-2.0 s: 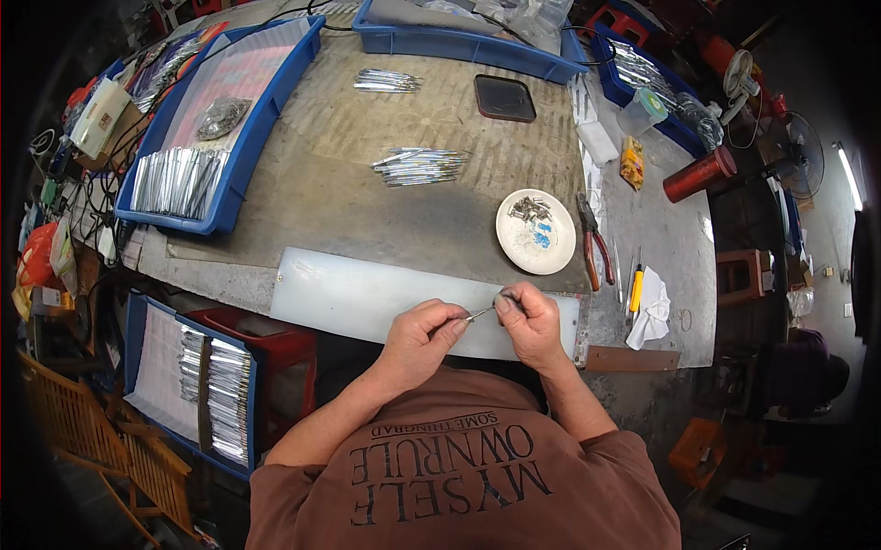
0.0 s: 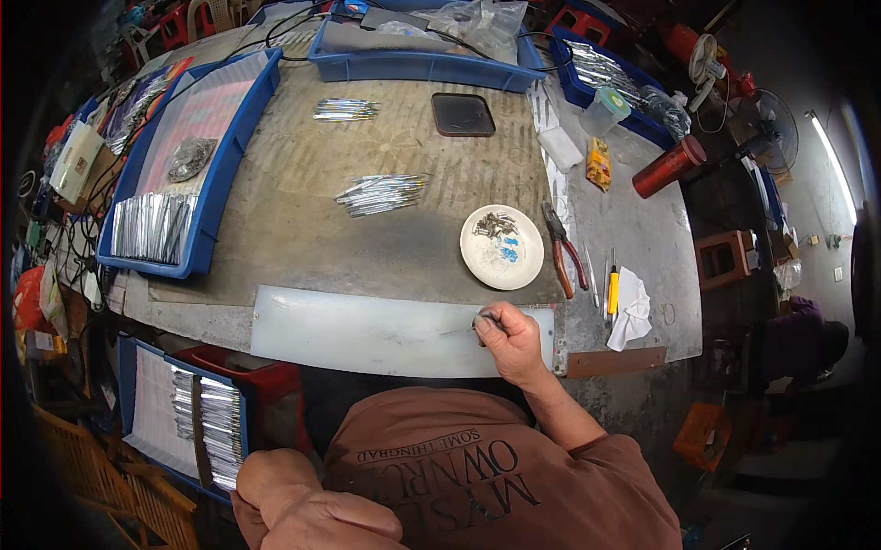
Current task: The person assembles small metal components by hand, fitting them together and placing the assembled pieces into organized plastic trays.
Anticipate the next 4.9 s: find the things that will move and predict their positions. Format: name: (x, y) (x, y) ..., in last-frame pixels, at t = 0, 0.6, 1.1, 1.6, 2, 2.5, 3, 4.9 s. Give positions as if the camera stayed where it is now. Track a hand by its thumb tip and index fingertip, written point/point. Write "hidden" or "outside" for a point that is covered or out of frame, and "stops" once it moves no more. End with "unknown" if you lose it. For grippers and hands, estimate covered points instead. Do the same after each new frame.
slim silver metal rod: hidden hidden (448, 533) (442, 360) (449, 356) (451, 349) (453, 330) (446, 330)
small dark hand tool: hidden (487, 318) (493, 318) (493, 337) (490, 336) (488, 334) (483, 320) (501, 239)
left hand: outside outside (415, 515)/(441, 508) (437, 364)/(440, 356) (439, 361)/(442, 354) (443, 354)/(444, 347) (446, 336)/(447, 332) (436, 336)/(438, 333)

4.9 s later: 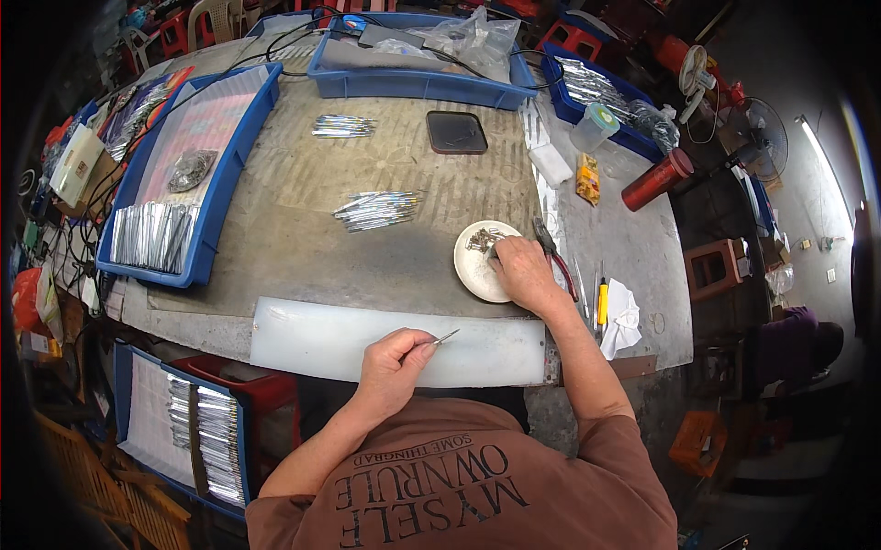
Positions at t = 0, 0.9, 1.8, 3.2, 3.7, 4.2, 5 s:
small dark hand tool: (493, 253) (479, 321) (460, 334) (458, 330) (460, 329) (458, 329) (466, 335)
right hand: (494, 260)/(502, 257) (472, 330)/(474, 322) (461, 346)/(453, 332) (454, 337)/(465, 335) (453, 337)/(461, 334) (453, 333)/(462, 337) (450, 340)/(460, 340)

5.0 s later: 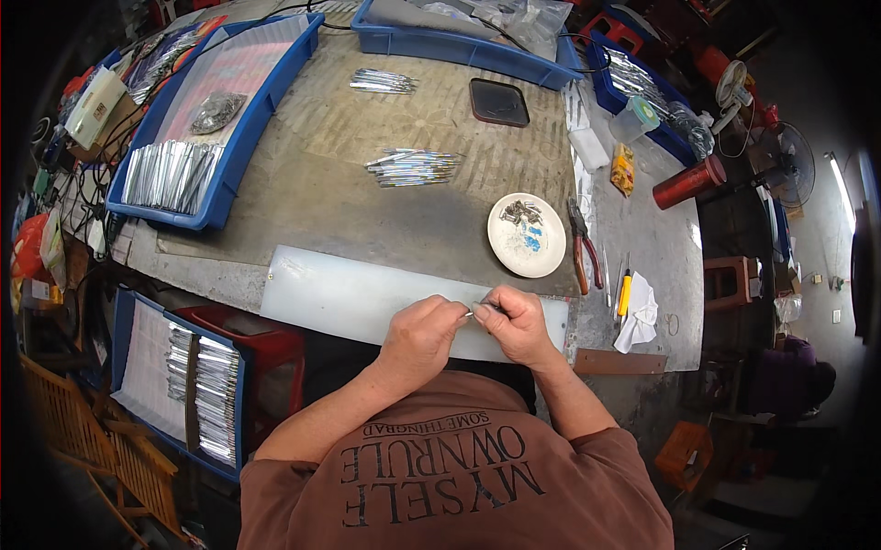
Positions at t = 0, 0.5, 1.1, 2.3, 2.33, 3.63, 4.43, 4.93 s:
left hand: (461, 318)/(462, 312) (460, 318)/(459, 312) (464, 321)/(462, 317) (463, 325)/(461, 321) (463, 325)/(461, 321) (457, 319)/(453, 323) (465, 333)/(467, 335) (462, 327)/(458, 321)

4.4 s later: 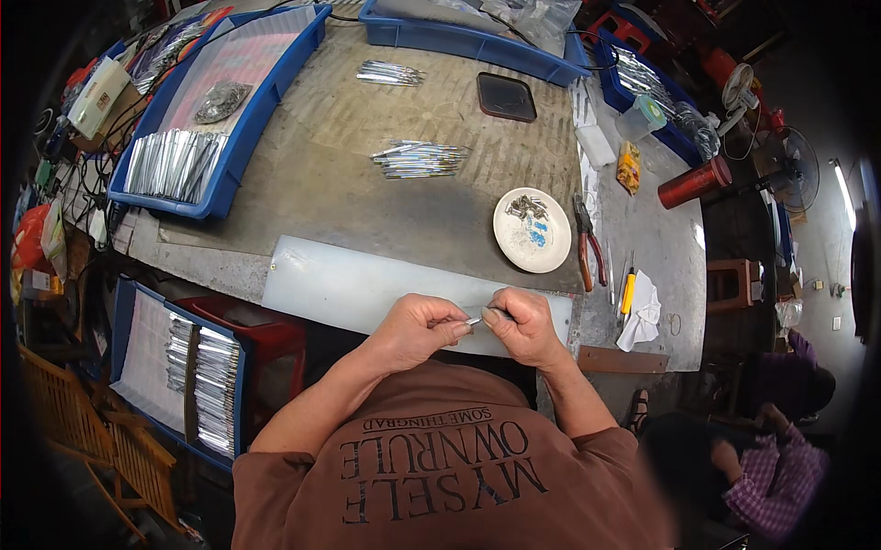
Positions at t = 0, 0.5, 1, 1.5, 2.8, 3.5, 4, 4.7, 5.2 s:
slim silver metal rod: (469, 322) (469, 315) (470, 310) (470, 317) (468, 322) (468, 307) (468, 309) (468, 314) (432, 296)
small dark hand tool: (500, 312) (499, 306) (499, 302) (496, 311) (492, 315) (503, 291) (502, 294) (498, 306) (500, 291)
left hand: (468, 327)/(471, 329) (465, 321)/(461, 315) (464, 318)/(461, 310) (466, 323)/(465, 321) (464, 325)/(466, 327) (458, 313)/(459, 307) (460, 315)/(460, 307) (463, 317)/(464, 310) (415, 305)/(413, 300)
right hand: (482, 316)/(494, 314) (481, 309)/(495, 309) (484, 304)/(495, 307) (480, 313)/(491, 313) (475, 319)/(490, 317) (494, 295)/(495, 299) (491, 300)/(498, 302) (485, 310)/(492, 305) (500, 285)/(498, 291)

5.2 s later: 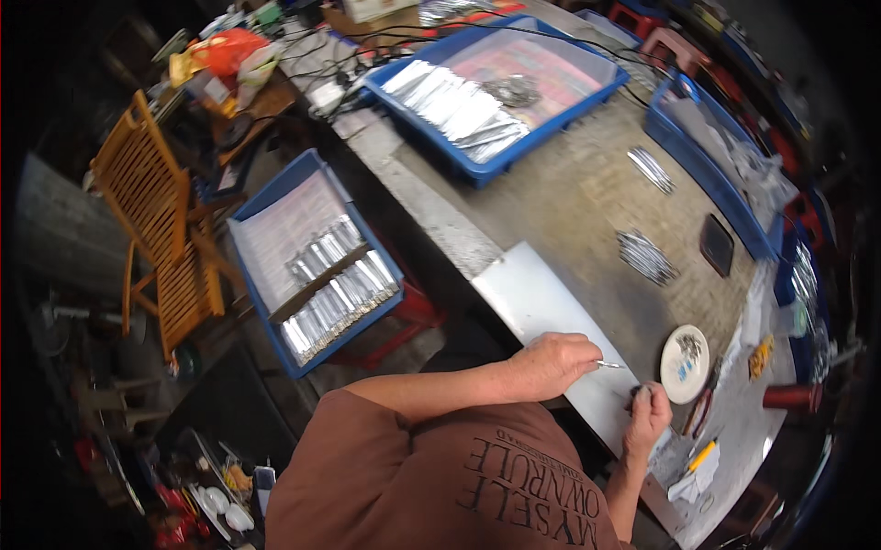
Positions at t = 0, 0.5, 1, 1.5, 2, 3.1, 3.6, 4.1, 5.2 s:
slim silver metal rod: (604, 364) (341, 237) hidden hidden hidden hidden hidden hidden hidden
small dark hand tool: (637, 392) (640, 390) (639, 388) (634, 386) (630, 391) (636, 402) (673, 377) (650, 389) (659, 398)
slim silver metal rod: hidden hidden hidden hidden hidden (637, 238) (627, 362) (617, 388) (623, 396)
left hand: (588, 363)/(589, 358) (340, 242)/(342, 232) (333, 244)/(326, 244) (352, 219)/(350, 211) (586, 246)/(596, 234) (626, 223)/(625, 218) (601, 351)/(597, 348) (606, 393)/(614, 381) (612, 399)/(623, 394)
right hand: (641, 387)/(635, 390) (649, 377)/(642, 388) (647, 376)/(641, 389) (638, 382)/(636, 385) (628, 390)/(626, 394) (632, 399)/(630, 403) (671, 380)/(666, 375) (644, 385)/(642, 389) (652, 391)/(648, 395)

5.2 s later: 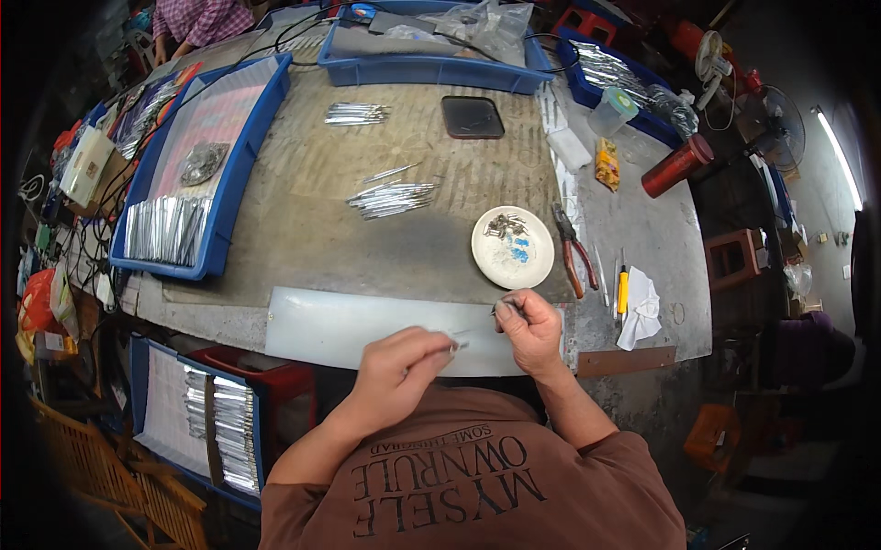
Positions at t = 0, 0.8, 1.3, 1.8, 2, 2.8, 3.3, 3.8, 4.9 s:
small dark hand tool: (509, 305) (503, 320) (503, 316) (500, 319) (502, 319) (500, 319) (499, 319) (511, 321) (499, 333)
slim silver metal rod: (452, 346) hidden hidden hidden hidden hidden hidden (457, 393) (466, 347)
left hand: (443, 358)/(450, 346) outside outside outside outside outside outside (443, 398)/(451, 386) (459, 354)/(461, 345)
right hand: (494, 307)/(498, 311) (492, 321)/(496, 326) (492, 317)/(496, 321) (490, 319)/(495, 322) (490, 321)/(496, 324) (489, 321)/(495, 325) (488, 322)/(493, 325) (500, 323)/(503, 326) (483, 339)/(491, 335)

